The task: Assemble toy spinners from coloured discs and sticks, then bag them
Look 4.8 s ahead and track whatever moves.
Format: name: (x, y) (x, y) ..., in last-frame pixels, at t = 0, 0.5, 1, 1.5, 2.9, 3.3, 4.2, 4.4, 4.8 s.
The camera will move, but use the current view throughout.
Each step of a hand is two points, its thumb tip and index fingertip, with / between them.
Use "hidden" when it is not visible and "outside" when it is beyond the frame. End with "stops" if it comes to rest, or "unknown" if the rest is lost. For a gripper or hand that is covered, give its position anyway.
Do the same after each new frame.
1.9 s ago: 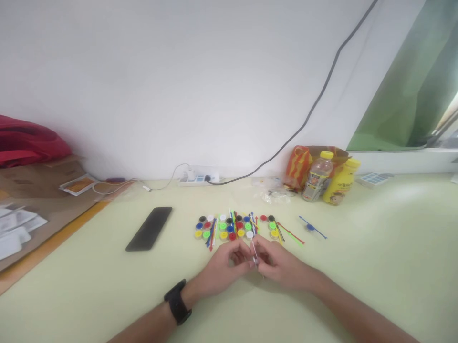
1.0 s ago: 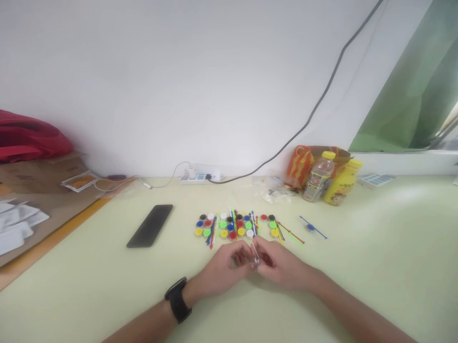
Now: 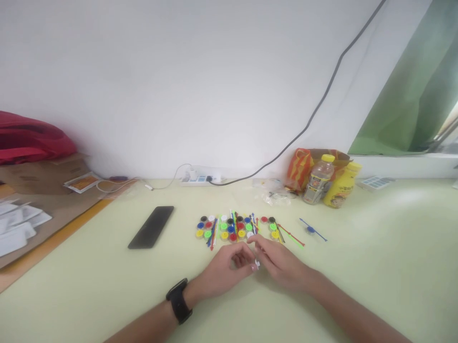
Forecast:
right hand: (259, 253)/(249, 253) (256, 251)/(250, 258) (256, 253)/(259, 267) (255, 254)/(260, 267) (254, 261)/(259, 269) stops

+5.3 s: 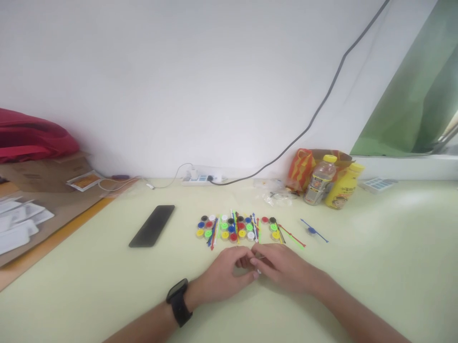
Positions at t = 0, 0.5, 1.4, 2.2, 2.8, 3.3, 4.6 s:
right hand: (255, 261)/(260, 269) (259, 251)/(258, 263) (258, 254)/(256, 263) (263, 261)/(261, 268) stops

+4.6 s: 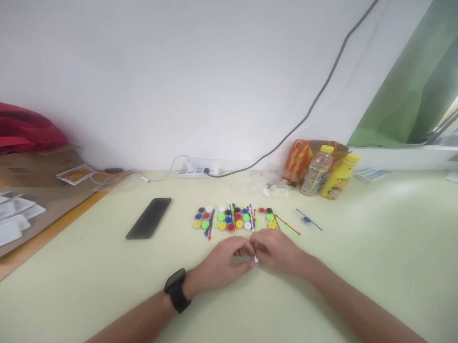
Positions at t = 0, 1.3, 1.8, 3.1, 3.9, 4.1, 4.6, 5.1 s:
white stick: (255, 253) (256, 254) (256, 254) (256, 255) (256, 254) (256, 254) (255, 231) (259, 237)
right hand: (260, 251)/(258, 255) (260, 252)/(259, 256) (261, 252)/(259, 256) (261, 251)/(259, 256) (260, 251)/(261, 255) (261, 251)/(263, 254) (259, 235)/(253, 233) (268, 227)/(258, 219)

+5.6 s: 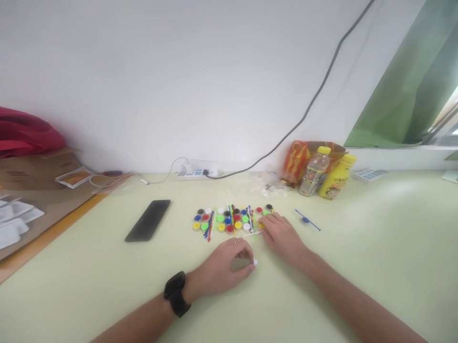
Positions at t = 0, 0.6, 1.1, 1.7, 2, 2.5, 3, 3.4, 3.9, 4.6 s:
white stick: (253, 233) (252, 234) (254, 226) (242, 243) (244, 242) (244, 243) (288, 206) (293, 209) hidden hidden
white disc: (255, 262) (252, 263) (250, 249) (242, 242) (242, 241) (243, 241) (288, 208) (293, 210) stops
black stick: (276, 222) (276, 222) (276, 222) (276, 222) (276, 222) (276, 222) (276, 222) (276, 222) (275, 216) (274, 210)
left hand: (252, 268)/(253, 263) (249, 269)/(250, 266) (252, 255)/(254, 249) (251, 245)/(252, 244) (250, 243)/(255, 241) (247, 242)/(248, 242) (247, 253)/(251, 248) (245, 255)/(250, 254) (247, 256)/(250, 260) (248, 256)/(250, 261)
right hand: (265, 228)/(260, 229) (264, 228)/(261, 230) (262, 228)/(260, 233) (251, 240)/(248, 242) (251, 243)/(248, 246) (252, 240)/(250, 244) (297, 202)/(294, 201) (288, 208)/(288, 211) (278, 221)/(279, 224) (283, 216)/(281, 220)

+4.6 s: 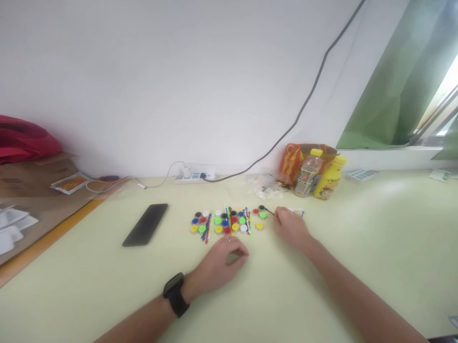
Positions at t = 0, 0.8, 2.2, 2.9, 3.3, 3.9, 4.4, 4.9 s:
yellow stick: (263, 220) (256, 223) (256, 226) (279, 194) (285, 238) stops
yellow disc: (259, 226) (259, 226) (258, 226) (282, 194) (285, 238) stops
red stick: (281, 226) (281, 226) (281, 226) (281, 226) (283, 223) (286, 219) stops
left hand: (245, 258)/(247, 262) (244, 259)/(247, 263) (243, 259)/(247, 263) (245, 262)/(248, 265) (244, 260)/(248, 265) (243, 260)/(248, 265) (246, 261)/(246, 271) (248, 263)/(248, 273)
right hand: (279, 218)/(277, 222) (260, 222)/(260, 225) (258, 229)/(260, 229) (283, 198)/(283, 198) (284, 213)/(286, 216) (283, 212)/(282, 216) (295, 221)/(295, 224) (295, 223)/(295, 226)

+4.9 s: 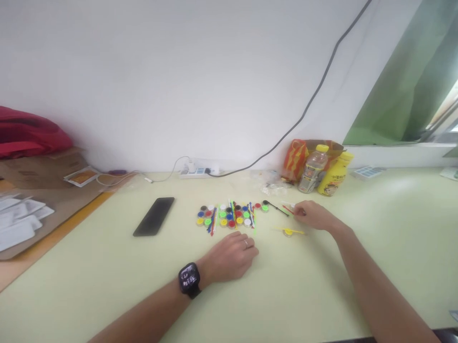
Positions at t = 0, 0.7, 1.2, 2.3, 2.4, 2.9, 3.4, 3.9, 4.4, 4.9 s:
green stick: (293, 213) (278, 205) (269, 211) (258, 215) (256, 217) (241, 228) (240, 231) (245, 230) (243, 232) (244, 234)
green disc: (265, 209) (265, 209) (265, 210) (242, 223) (242, 224) (243, 226) (243, 228) (243, 229) (243, 230) (243, 234)
left hand: (252, 254)/(252, 263) (249, 249)/(253, 254) (249, 243)/(254, 238) (245, 227)/(243, 220) (246, 230)/(244, 221) (248, 231)/(248, 222) (248, 232)/(249, 226) (249, 234)/(251, 227) (246, 234)/(248, 229) (244, 237)/(242, 239)
right hand: (298, 217)/(298, 220) (282, 209)/(275, 204) (269, 215)/(266, 215) (259, 221)/(253, 219) (259, 223)/(254, 221) (252, 229)/(245, 222) (251, 231)/(249, 230) (251, 232)/(249, 234) stops

